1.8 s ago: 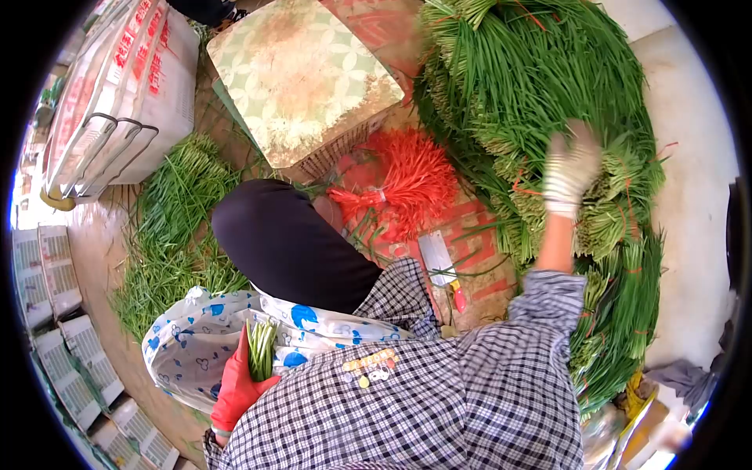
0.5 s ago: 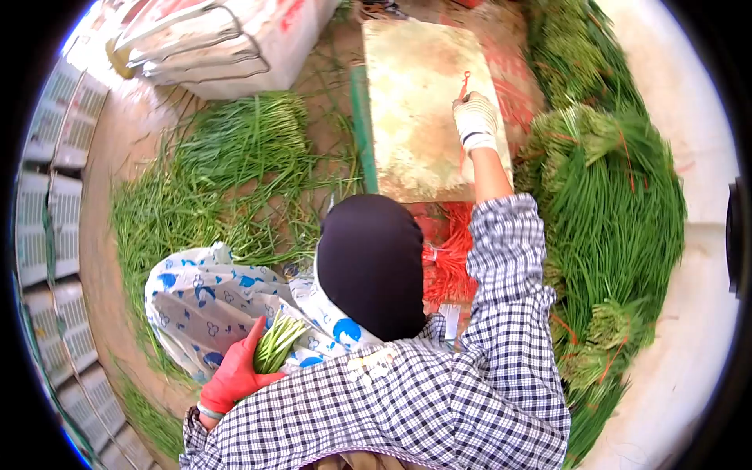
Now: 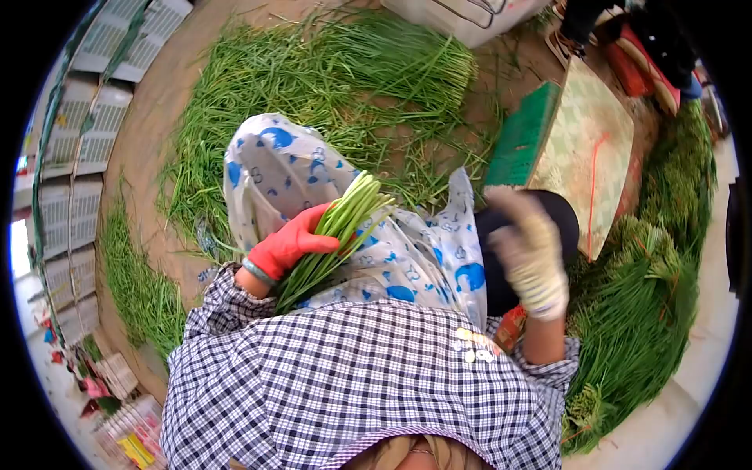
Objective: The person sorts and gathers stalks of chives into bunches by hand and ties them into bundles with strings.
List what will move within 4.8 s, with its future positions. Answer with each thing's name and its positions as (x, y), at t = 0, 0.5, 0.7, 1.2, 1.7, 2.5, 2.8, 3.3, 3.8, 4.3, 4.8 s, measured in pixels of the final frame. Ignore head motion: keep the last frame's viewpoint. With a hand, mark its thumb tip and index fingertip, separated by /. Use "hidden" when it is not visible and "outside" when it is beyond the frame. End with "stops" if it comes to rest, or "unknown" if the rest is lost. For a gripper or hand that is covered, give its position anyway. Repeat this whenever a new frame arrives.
smaller bunch of chives: (335, 235) (330, 228) (349, 231) (340, 231) (336, 232) (336, 231) (330, 231) (338, 234) (355, 240) (369, 205) (587, 83)
left hand: (342, 245)/(359, 210) (331, 187)/(367, 190) (345, 222)/(370, 201) (324, 250)/(351, 227) (314, 248)/(347, 216) (311, 250)/(346, 212) (314, 247)/(345, 216) (313, 251)/(346, 213) (328, 256)/(351, 221) (319, 249)/(347, 219) (307, 191)/(318, 144)
right hand: (494, 232)/(496, 195) (386, 193)/(378, 158) (398, 204)/(391, 170) (372, 215)/(386, 189) (479, 134)/(478, 138) (498, 148)/(504, 130) (357, 220)/(373, 192) (540, 121)/(552, 114) (409, 225)/(389, 187) (526, 76)/(511, 52) unknown

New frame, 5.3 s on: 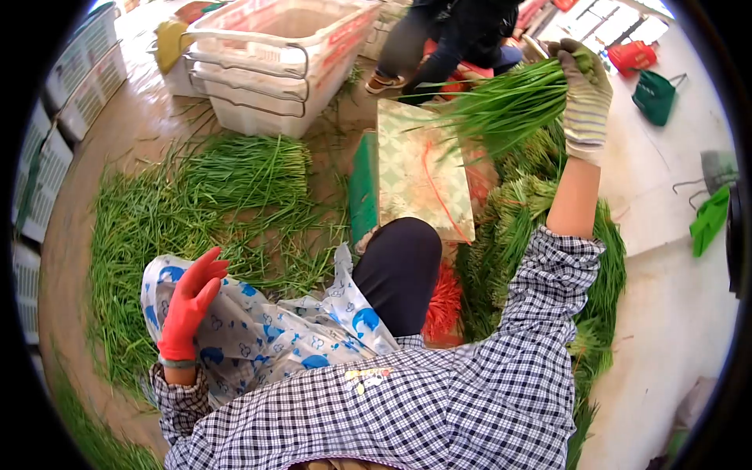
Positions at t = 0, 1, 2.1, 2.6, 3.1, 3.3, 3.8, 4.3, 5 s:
smaller bunch of chives: (511, 103) (456, 181) (431, 184) stops
thick bunch of chives: hidden hidden (260, 153) (266, 154) (244, 147) (242, 156) (230, 102) (251, 188) (271, 250)
left hand: (219, 282)/(216, 251) (237, 253)/(234, 226) (278, 151)/(281, 141) (278, 177)/(280, 138) (243, 151)/(240, 139) (230, 150)/(228, 140) (241, 138)/(203, 83) (227, 180)/(257, 159) (246, 240)/(288, 226)
right hand: (561, 54)/(563, 42) (386, 174)/(390, 164) (298, 183)/(317, 172) (296, 178)/(305, 167) (274, 176)/(303, 139) (238, 177)/(259, 129) (215, 99)/(219, 88) (223, 80)/(223, 84) (256, 252)/(275, 217)

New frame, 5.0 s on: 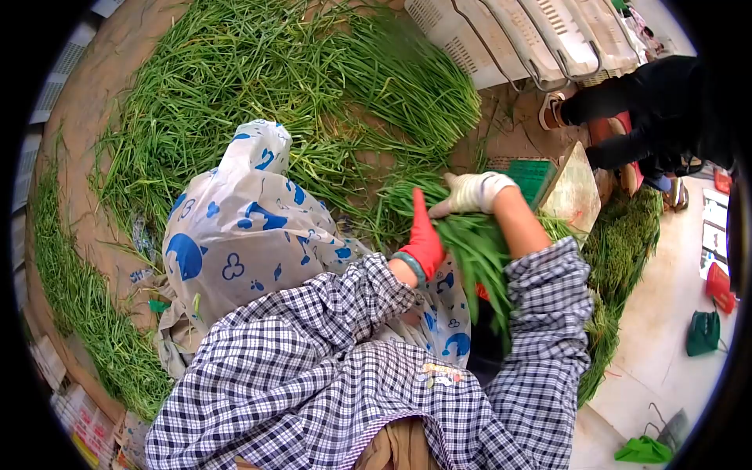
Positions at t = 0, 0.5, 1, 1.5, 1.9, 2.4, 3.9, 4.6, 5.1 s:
thick bunch of chives: (458, 235) (475, 258) (504, 266) (418, 262) (428, 264) (427, 263) (335, 291) (350, 281) (352, 283)
left hand: (423, 190)/(465, 204) (485, 245)/(493, 249) (435, 328)/(448, 290) (369, 360)/(380, 317) (374, 348)/(383, 304) (372, 337)/(378, 296) (265, 308)/(315, 280) (264, 308)/(314, 286) (262, 304)/(314, 283)
right hand: (435, 218)/(454, 180) (462, 317)/(478, 273) (574, 248)/(542, 193) (624, 234)/(612, 216) (543, 247)/(544, 238) (507, 231)/(519, 209) (447, 243)/(440, 231) (511, 159)/(496, 67) (523, 315)/(527, 308)

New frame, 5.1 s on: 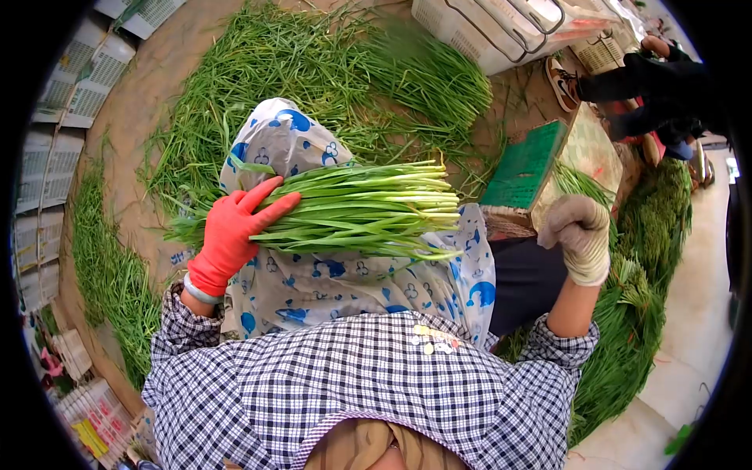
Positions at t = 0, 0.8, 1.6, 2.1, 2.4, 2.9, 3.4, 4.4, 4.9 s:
thick bunch of chives: (341, 211) (348, 203) (340, 199) (349, 198) (345, 196) (348, 196) (350, 198) (393, 189) (375, 200)
left hand: (255, 227)/(298, 196) (265, 217)/(297, 187) (266, 222)/(292, 187) (267, 222)/(291, 184) (264, 223)/(287, 184) (266, 220)/(285, 183) (264, 218)/(277, 181) (334, 291)/(343, 238) (326, 297)/(334, 247)
right hand: (529, 234)/(530, 222) (488, 233)/(495, 219) (426, 201)/(438, 203) (456, 218)/(468, 205) (512, 201)/(519, 195) (527, 183)/(523, 171) (594, 180)/(587, 169) (512, 170)/(541, 108) (581, 146)/(569, 137)

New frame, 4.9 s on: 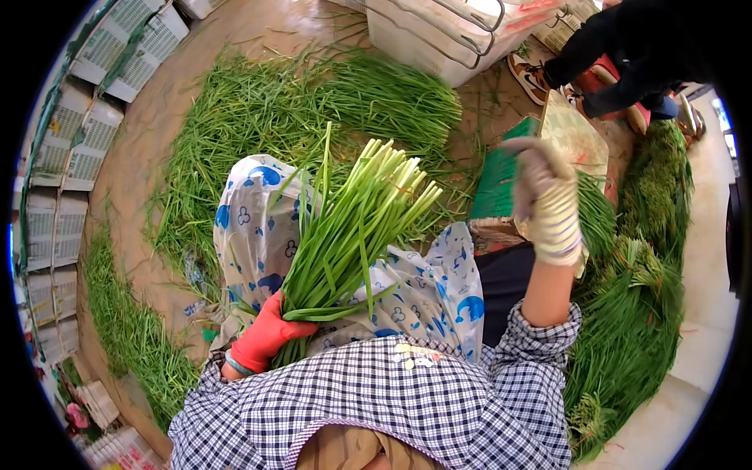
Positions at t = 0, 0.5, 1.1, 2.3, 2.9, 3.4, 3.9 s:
thick bunch of chives: (347, 241) (339, 237) (353, 242) (345, 231) (351, 245) (344, 234) (303, 228)
left hand: (316, 332)/(318, 288) (317, 326)/(305, 272) (323, 320)/(304, 269) (320, 313)/(292, 260) (322, 316)/(295, 270) (315, 319)/(299, 268) (278, 327)/(305, 295)
right hand: (521, 152)/(509, 146) (560, 176)/(528, 172) (446, 165)/(448, 157) (453, 227)/(455, 206) (380, 234)/(371, 193) (470, 158)/(458, 161) (441, 245)/(448, 196)

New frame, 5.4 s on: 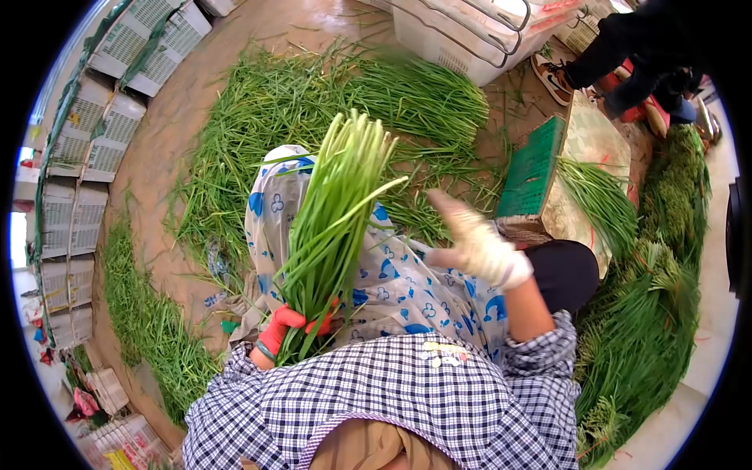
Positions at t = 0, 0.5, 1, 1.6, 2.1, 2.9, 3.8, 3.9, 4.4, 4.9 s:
thick bunch of chives: (329, 229) (338, 248) (335, 250) (337, 253) (382, 175) (302, 282) (395, 260) (394, 258) (381, 291) (401, 275)
left hand: (297, 320)/(333, 298) (320, 331)/(324, 293) (311, 169)/(299, 112) (372, 182)/(374, 123) (140, 90)/(155, 63) (157, 221)/(211, 102) (387, 180)/(376, 142) (380, 215)/(399, 186) (388, 248)/(416, 249) (385, 270)/(413, 246)
right hand: (430, 246)/(436, 196) (421, 160)/(366, 161) (391, 174)/(373, 168) (384, 168)/(383, 163) (631, 140)/(610, 119) (365, 164)/(324, 167) (455, 225)/(428, 197) (453, 224)/(427, 199) (425, 271)/(395, 242) (460, 139)/(451, 138)

